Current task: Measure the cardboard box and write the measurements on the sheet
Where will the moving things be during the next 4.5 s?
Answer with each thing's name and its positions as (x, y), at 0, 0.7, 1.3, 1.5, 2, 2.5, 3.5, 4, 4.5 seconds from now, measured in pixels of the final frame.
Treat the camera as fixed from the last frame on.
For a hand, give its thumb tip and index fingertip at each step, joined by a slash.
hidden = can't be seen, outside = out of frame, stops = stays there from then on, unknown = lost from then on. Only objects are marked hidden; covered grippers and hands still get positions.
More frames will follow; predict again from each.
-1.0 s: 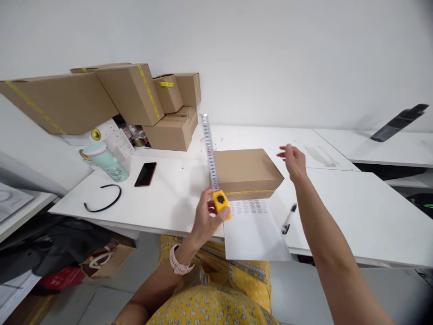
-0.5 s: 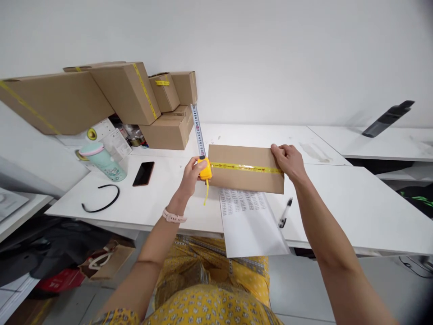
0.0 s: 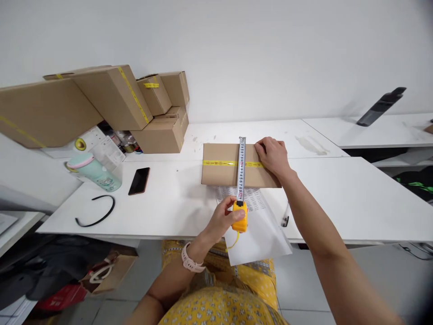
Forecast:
cardboard box with yellow tape stripe: (238, 165) (239, 165) (239, 165) (241, 166) (237, 182) (234, 177) (234, 177) (234, 174) (234, 169)
yellow tape measure: (239, 217) (248, 224) (248, 225) (239, 229) (235, 254) (233, 254) (225, 247) (207, 212) (209, 206)
left hand: (247, 213)/(241, 207) (256, 224)/(248, 215) (256, 226)/(249, 216) (248, 237)/(240, 216) (239, 277)/(239, 243) (239, 272)/(239, 245) (233, 263)/(220, 217) (212, 219)/(205, 193) (216, 213)/(207, 189)
right hand: (258, 145)/(257, 149) (256, 146)/(243, 144) (257, 147)/(243, 143) (250, 149)/(247, 142) (248, 184)/(254, 167) (243, 193)/(245, 182) (237, 230)/(235, 225) (263, 192)/(262, 180) (259, 187)/(260, 176)

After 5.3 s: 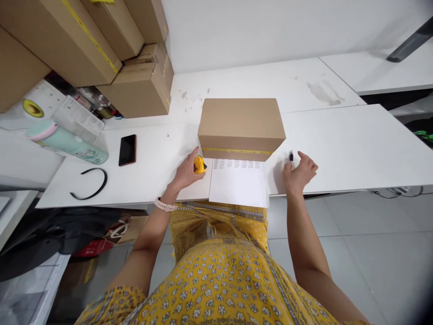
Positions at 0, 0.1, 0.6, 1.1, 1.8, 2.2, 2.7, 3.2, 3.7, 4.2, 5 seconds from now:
black and clear pen: (292, 160) (292, 160) (304, 170) (279, 183) (261, 164) (258, 163) stops
left hand: (204, 173)/(198, 147) (202, 173)/(199, 149) (226, 208)/(226, 183) (238, 197)/(237, 183) (238, 193)/(238, 180) stops
right hand: (288, 164)/(296, 154) (287, 165)/(296, 158) (303, 167)/(308, 166) (266, 181)/(264, 182) (238, 162)/(242, 165) (236, 164)/(242, 167) (235, 164)/(241, 168) (235, 164)/(242, 168) (235, 163)/(242, 167) (238, 164)/(243, 168) (239, 164)/(243, 167)

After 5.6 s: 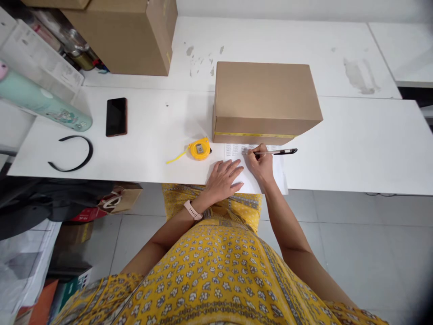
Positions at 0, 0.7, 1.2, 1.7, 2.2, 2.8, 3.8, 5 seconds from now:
yellow tape measure: (200, 149) (200, 149) (200, 149) (200, 149) (200, 149) (200, 149) (200, 149) (226, 171)
black and clear pen: (273, 152) (275, 152) (274, 151) (275, 151) (274, 151) (275, 151) (274, 152) (304, 155)
right hand: (249, 151)/(253, 155) (250, 151)/(255, 155) (250, 151)/(254, 155) (251, 151)/(254, 155) (250, 151)/(254, 155) (251, 151)/(255, 155) (250, 150)/(254, 155) (260, 170)/(247, 166)

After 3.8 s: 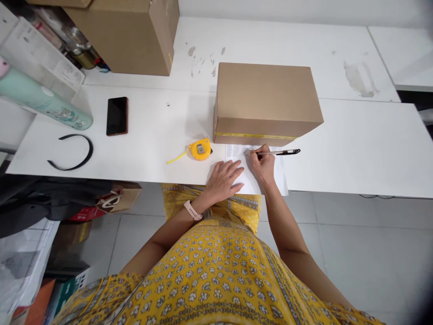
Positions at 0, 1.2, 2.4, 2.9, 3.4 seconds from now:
yellow tape measure: (200, 149) (227, 172) (196, 81) (199, 80) (227, 138)
black and clear pen: (275, 153) (304, 156) stops
left hand: (242, 183)/(243, 170) (229, 181)/(228, 162) (200, 76)/(197, 78) (204, 74)/(204, 81) (242, 159)/(242, 135)
right hand: (251, 151)/(255, 155) (261, 171)/(248, 166) (314, 83)/(317, 95) (311, 86)/(312, 100) (341, 58)/(332, 78)

